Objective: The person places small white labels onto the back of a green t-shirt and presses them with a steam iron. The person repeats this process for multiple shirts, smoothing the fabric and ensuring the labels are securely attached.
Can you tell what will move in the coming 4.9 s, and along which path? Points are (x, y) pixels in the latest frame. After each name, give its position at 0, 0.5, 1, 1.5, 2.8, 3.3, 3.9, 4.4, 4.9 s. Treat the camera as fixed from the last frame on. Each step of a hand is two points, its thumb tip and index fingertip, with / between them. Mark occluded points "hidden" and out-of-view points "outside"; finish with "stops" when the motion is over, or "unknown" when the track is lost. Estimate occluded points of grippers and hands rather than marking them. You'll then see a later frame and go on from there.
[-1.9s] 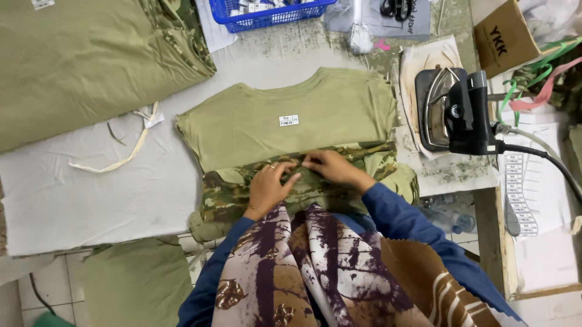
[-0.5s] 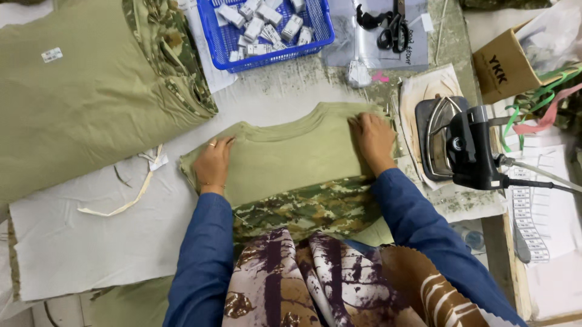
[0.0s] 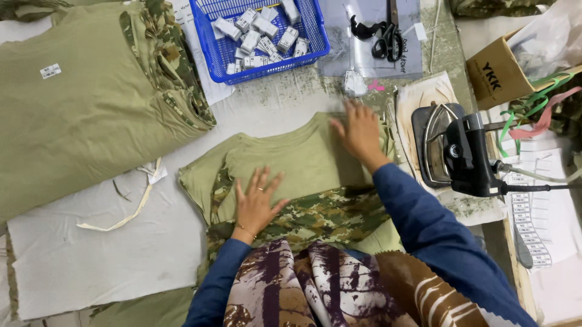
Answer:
black steam iron: (464, 153) (464, 153) (464, 153) (464, 153) (464, 153) (465, 154) (325, 161) (371, 154) (454, 148)
small white label: hidden hidden (374, 70) (288, 166) (285, 170) stops
left hand: (290, 198)/(282, 173) (237, 160)/(216, 144) (265, 182)/(247, 159) (271, 179)/(250, 160) (279, 178)/(246, 155) (220, 170)/(199, 155) (201, 173)/(189, 161) (198, 174)/(189, 163) (223, 180)/(199, 166)
right hand: (331, 122)/(346, 100) (366, 78)/(364, 76) (370, 70)/(383, 75) (290, 165)/(293, 159) (296, 168)/(307, 159) (431, 110)/(466, 108) (293, 178)/(300, 155) (349, 139)/(362, 127) (416, 129)/(431, 115)

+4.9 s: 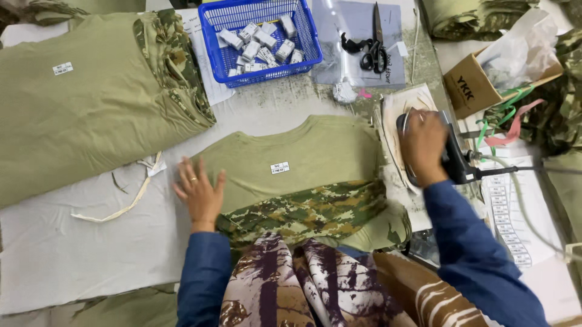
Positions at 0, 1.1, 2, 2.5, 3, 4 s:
green t-shirt with camouflage sleeves: hidden (297, 220) (287, 176) stops
left hand: (223, 172)/(200, 159) (302, 231)/(301, 222) (223, 158)/(218, 160) (221, 159)/(209, 148) (252, 161)/(238, 144) (289, 160)/(288, 162)
right hand: (403, 130)/(416, 116) (316, 219)/(315, 217) (339, 134)/(342, 134) (331, 136)/(337, 118) (347, 90)/(350, 84) (289, 155)/(296, 151)

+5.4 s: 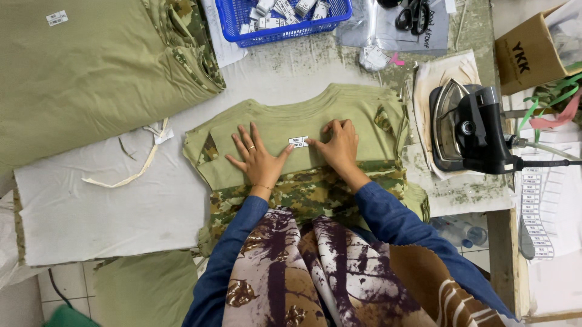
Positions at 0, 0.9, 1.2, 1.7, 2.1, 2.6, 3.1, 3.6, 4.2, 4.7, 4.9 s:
black steam iron: (473, 128) (467, 124) (331, 133) (400, 124) (484, 128) (484, 134) stops
green t-shirt with camouflage sleeves: hidden hidden hidden hidden hidden (302, 192) (300, 155) (300, 148) (295, 150) stops
left hand: (290, 148)/(252, 124) (226, 136)/(203, 123) (213, 139)/(200, 126) (210, 140)/(197, 128) (212, 141)/(194, 128) (298, 205)/(292, 192) (221, 144)/(223, 136) (293, 173)/(293, 148) (283, 153)/(269, 130) (251, 142)/(234, 123) (251, 140)/(231, 122)
right hand: (308, 143)/(327, 133) (467, 87)/(484, 85) (304, 141)/(304, 119) (386, 99)/(399, 86) (471, 100)/(522, 72) (308, 194)/(316, 189) (370, 114)/(371, 107) (324, 158)/(324, 129) (536, 108)/(533, 111) (373, 60)/(380, 49) (377, 53)/(379, 50)

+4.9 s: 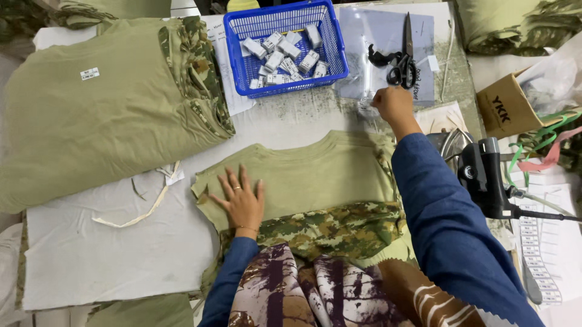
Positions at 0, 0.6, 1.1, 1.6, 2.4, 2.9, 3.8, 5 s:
black steam iron: (478, 176) (478, 176) (478, 176) (478, 176) (478, 176) (478, 176) (439, 173) (466, 176)
small white label: hidden (304, 189) (293, 194) (279, 179) (300, 187) stops
left hand: (260, 182)/(243, 166) (304, 198)/(300, 188) (294, 195)/(300, 196) (284, 186)/(286, 179) (286, 196)/(285, 177) (291, 192)/(257, 172) (238, 189)/(219, 176) (305, 229)/(305, 215)
right hand: (374, 104)/(376, 102) (309, 186)/(307, 180) (351, 155)/(352, 152) (359, 141)/(369, 126) (307, 187)/(306, 179) (307, 186)/(320, 178) (434, 140)/(446, 139) (339, 211)/(345, 191)

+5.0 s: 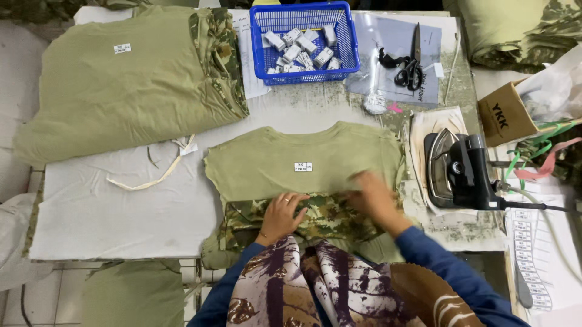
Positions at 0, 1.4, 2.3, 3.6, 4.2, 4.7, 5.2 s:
green t-shirt with camouflage sleeves: (314, 218) (306, 176) stops
left hand: (307, 210)/(308, 197) (252, 146)/(245, 147) (275, 156)/(264, 136) (284, 168)/(276, 149) (284, 168)/(276, 149) (308, 174)/(316, 157) (308, 153)/(291, 131)
right hand: (341, 194)/(348, 176) (360, 141)/(360, 135) (335, 174)/(339, 149) (375, 103)/(379, 94) (383, 93)/(382, 89) (307, 179)/(312, 162) (327, 153)/(327, 142)

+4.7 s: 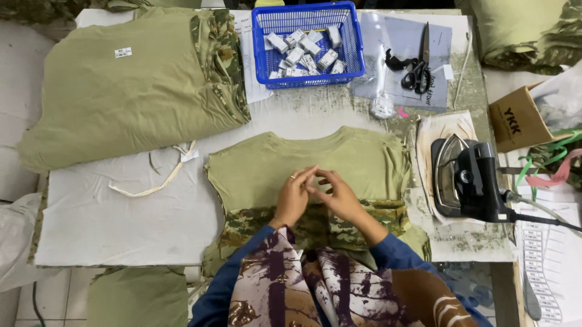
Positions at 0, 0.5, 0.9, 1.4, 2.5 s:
left hand: (310, 182)/(318, 165) (309, 163)/(292, 140) (300, 175)/(272, 156) (301, 177)/(270, 151) (255, 169)/(238, 154)
right hand: (309, 189)/(314, 171) (329, 163)/(329, 150) (318, 174)/(324, 166) (316, 174)/(331, 166) (472, 145)/(492, 149)

